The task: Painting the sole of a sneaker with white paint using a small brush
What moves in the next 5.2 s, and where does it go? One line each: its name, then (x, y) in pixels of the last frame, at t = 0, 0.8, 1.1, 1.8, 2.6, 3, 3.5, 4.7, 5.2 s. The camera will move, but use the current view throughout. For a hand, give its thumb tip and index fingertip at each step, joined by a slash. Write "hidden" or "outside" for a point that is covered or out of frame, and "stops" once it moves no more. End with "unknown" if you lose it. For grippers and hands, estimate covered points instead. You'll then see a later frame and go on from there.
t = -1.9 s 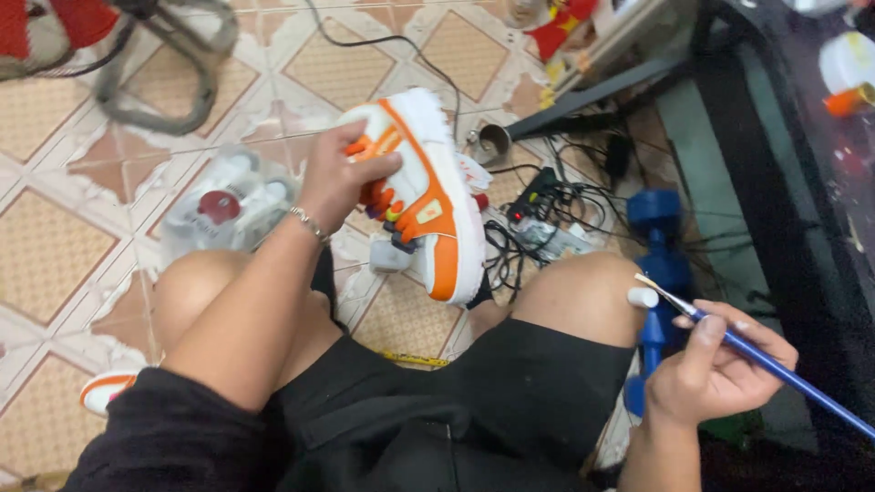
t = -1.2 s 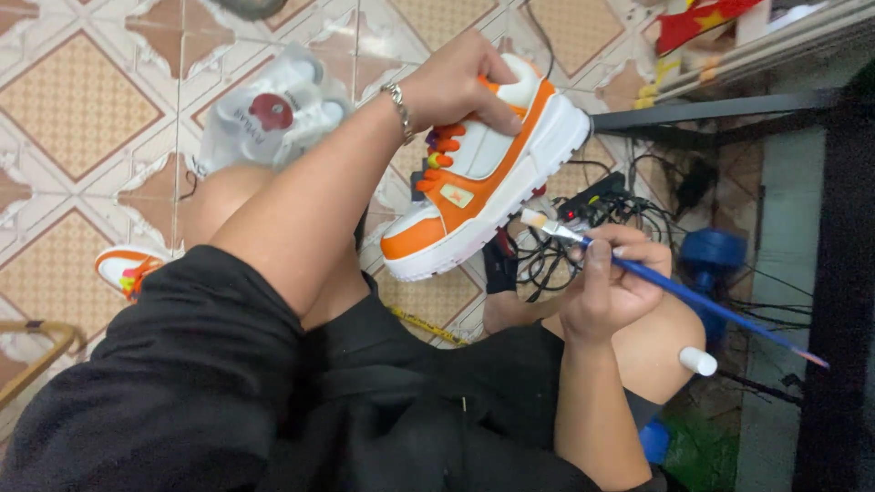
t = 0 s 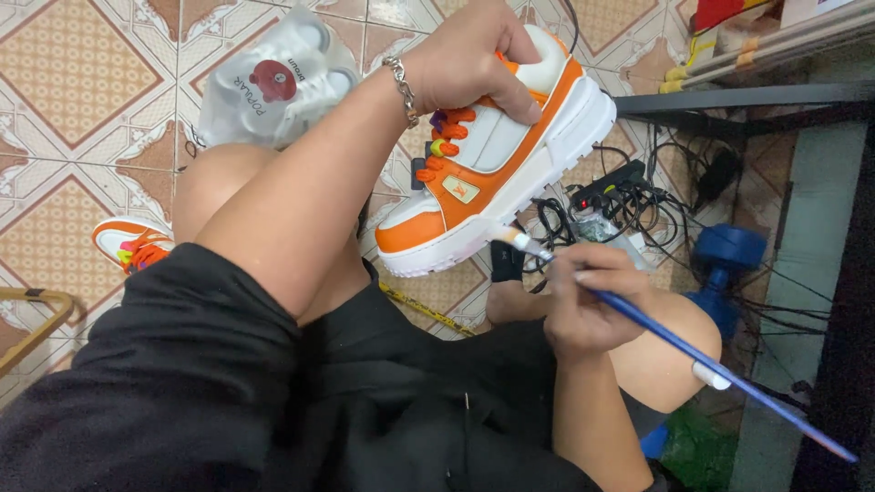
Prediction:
orange and white sneaker: (499, 160) (497, 156) (498, 156) (498, 157) (495, 163) (496, 165) (495, 170) (492, 175) (490, 176)
blue-handled paintbrush: (670, 339) (664, 343) (664, 338) (673, 339) (667, 346) (673, 344) (678, 355) (674, 362) (689, 349)
left hand: (536, 122)/(484, 90) (531, 122)/(472, 54) (530, 121)/(470, 56) (534, 123)/(477, 84) (529, 132)/(473, 62) (528, 138)/(475, 66) (530, 145)/(475, 78) stops
right hand: (560, 260)/(587, 282) (557, 266)/(587, 287) (554, 264)/(583, 282) (550, 261)/(578, 280) (562, 261)/(589, 285) (564, 252)/(588, 274) (573, 258)/(597, 280) (580, 249)/(600, 274) (596, 240)/(614, 263)

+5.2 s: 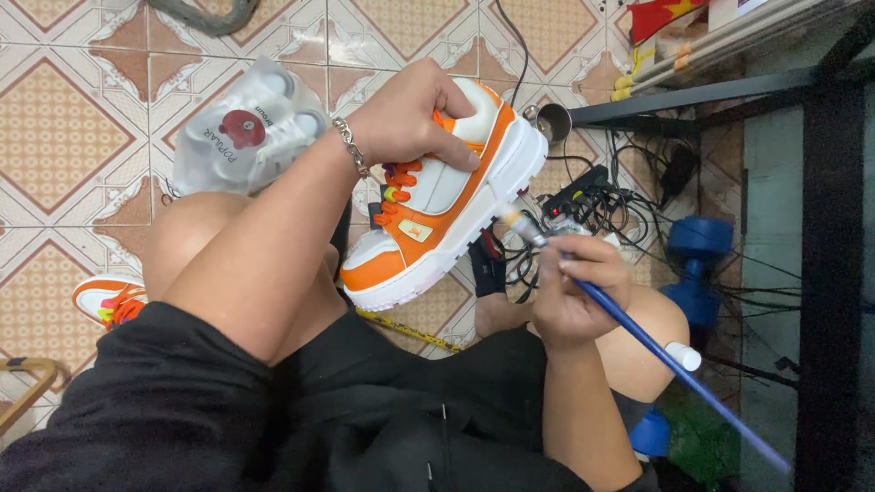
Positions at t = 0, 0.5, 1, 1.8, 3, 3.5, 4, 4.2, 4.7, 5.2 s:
orange and white sneaker: (446, 198) (444, 200) (453, 177) (453, 197) (455, 204) (451, 227) (444, 193) stops
blue-handled paintbrush: (643, 338) (637, 339) (691, 382) outside outside (749, 388) (621, 298) (613, 311) (602, 325) (594, 330)
left hand: (477, 168)/(420, 111) (474, 164)/(425, 115) (458, 138)/(441, 122) (439, 154)/(418, 162) (455, 150)/(408, 135) (487, 159)/(413, 135) (488, 139)/(426, 115) (493, 138)/(430, 117) (491, 138)/(430, 116) (486, 138)/(423, 109)
right hand: (548, 246)/(567, 265) (552, 235)/(566, 264) (622, 262)/(627, 300) (782, 423)/(802, 431) (790, 416)/(814, 423) (653, 313)/(672, 328) (538, 256)/(559, 268) (523, 263)/(547, 274) (507, 257)/(531, 273) (507, 260)/(531, 278)

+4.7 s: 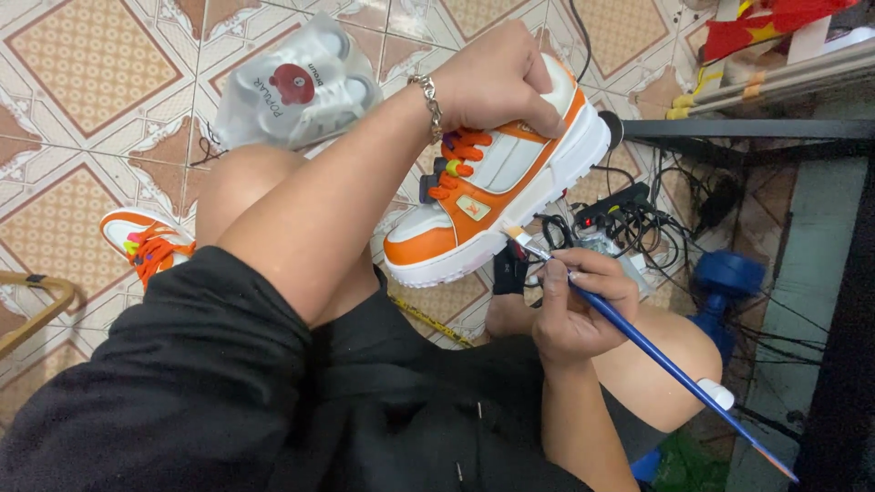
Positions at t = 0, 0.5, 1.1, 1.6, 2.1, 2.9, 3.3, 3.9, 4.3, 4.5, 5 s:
blue-handled paintbrush: (648, 350) (638, 353) (624, 352) (634, 353) (627, 352) (636, 355) (639, 347) (636, 351) (653, 350) (651, 346) (648, 340)
left hand: (557, 135)/(501, 101) (551, 134)/(496, 92) (550, 134)/(495, 97) (548, 134)/(495, 90) (546, 133)/(495, 87) (546, 124)/(495, 79) (547, 125)/(497, 83) (545, 137)/(497, 90) (544, 143)/(497, 94) (541, 147)/(496, 99) (542, 146)/(518, 117)
right hand: (556, 261)/(579, 282) (555, 264)/(578, 288) (549, 265)/(570, 286) (540, 262)/(564, 287) (541, 262)/(563, 284) (547, 258)/(569, 281) (548, 255)/(569, 275) (545, 255)/(561, 275) (548, 260)/(569, 277) (542, 261)/(563, 279) (534, 259)/(557, 282)

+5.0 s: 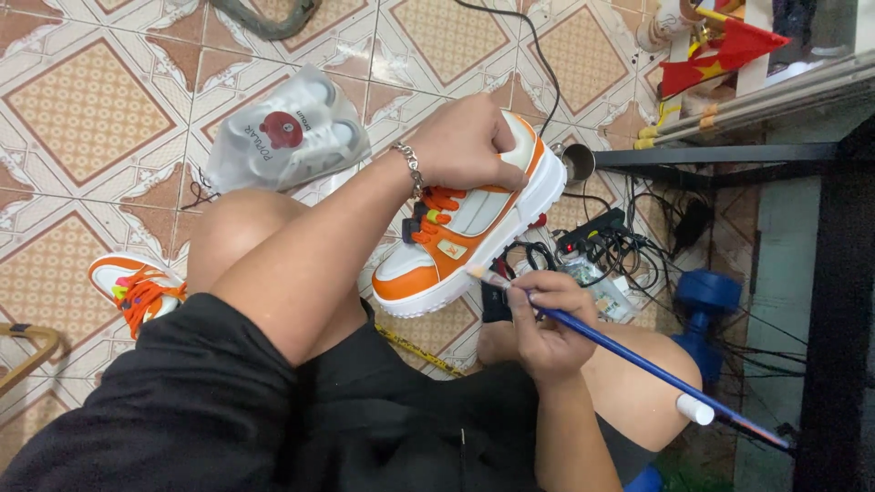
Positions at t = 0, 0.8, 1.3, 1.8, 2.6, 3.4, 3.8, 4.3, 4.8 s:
orange and white sneaker: (473, 219) (472, 215) (473, 220) (484, 216) (508, 245) (507, 247) (498, 253) (486, 228) (486, 233)
blue-handled paintbrush: (626, 354) (627, 344) (638, 363) (711, 403) outside outside outside (667, 369) (640, 363)
left hand: (517, 179)/(494, 154) (516, 182)/(476, 137) (518, 182)/(473, 139) (515, 170)/(480, 157) (524, 201)/(460, 208) (525, 201)/(460, 213) (521, 190)/(473, 205) (539, 165)/(519, 167) (558, 178)/(496, 171)
right hand: (516, 283)/(539, 303) (519, 285)/(544, 300) (533, 284)/(556, 300) (655, 324)/(674, 355) (777, 472)/(784, 489) (776, 470)/(778, 487) (777, 472)/outside (575, 293)/(599, 320) (549, 288)/(567, 304)

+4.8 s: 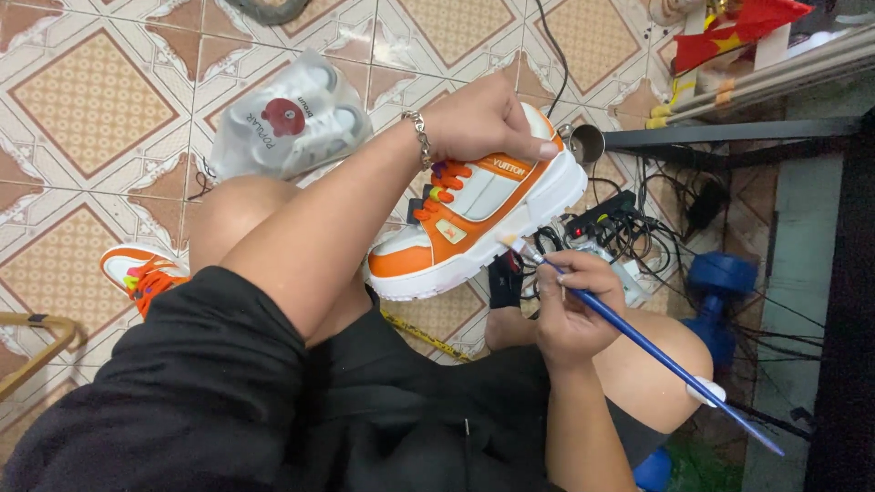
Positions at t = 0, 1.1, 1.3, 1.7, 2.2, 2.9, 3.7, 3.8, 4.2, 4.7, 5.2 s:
orange and white sneaker: (481, 212) (478, 217) (482, 222) (487, 223) (487, 224) (487, 224) stops
blue-handled paintbrush: (638, 342) (637, 352) (645, 358) (654, 347) (657, 354) (657, 354) (594, 360) (578, 361) (551, 361) (547, 368) (604, 354)
left hand: (555, 154)/(490, 147) (545, 164)/(525, 166) (544, 160)/(527, 164) (560, 158)/(497, 161) (560, 157)/(499, 162) (563, 160)/(503, 169) (560, 167)/(489, 150) (553, 163)/(509, 159) (546, 165)/(525, 170) (534, 165)/(509, 183) (523, 157)/(499, 181)
right hand: (545, 267)/(563, 283) (547, 258)/(562, 288) (545, 268)/(568, 302) (560, 273)/(584, 291) (563, 280)/(587, 297) (567, 278)/(589, 298) (539, 261)/(553, 279) (530, 254)/(539, 278) (520, 252)/(519, 270) (512, 256)/(512, 272) (546, 243)/(546, 269)

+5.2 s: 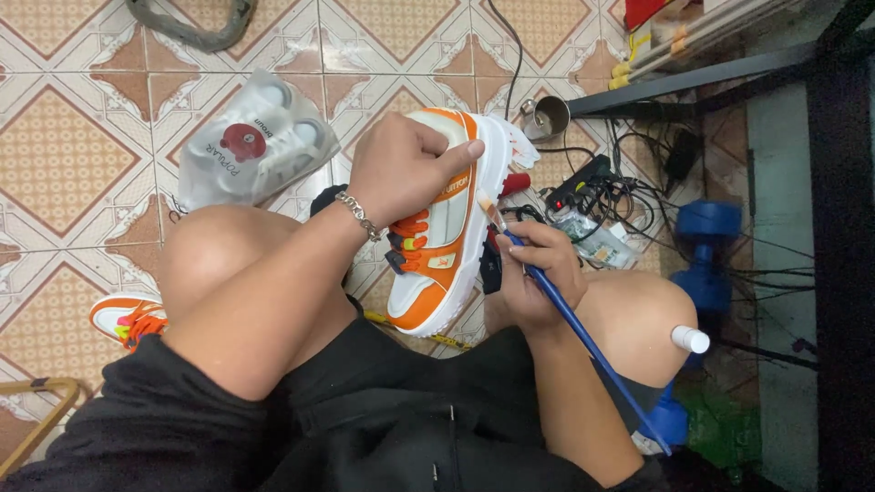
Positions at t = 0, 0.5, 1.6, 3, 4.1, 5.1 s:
blue-handled paintbrush: (574, 325) (572, 332) (606, 316) (602, 315) (623, 319) (633, 319)
left hand: (469, 144)/(452, 171) (472, 148)/(453, 179) (466, 140)/(447, 160) (459, 135)/(441, 151) (466, 148)/(450, 156) (470, 151)/(442, 156)
right hand: (501, 226)/(506, 251) (498, 230)/(506, 259) (520, 222)/(527, 252) (520, 230)/(536, 259) (530, 231)/(547, 260) (533, 230)/(551, 263)

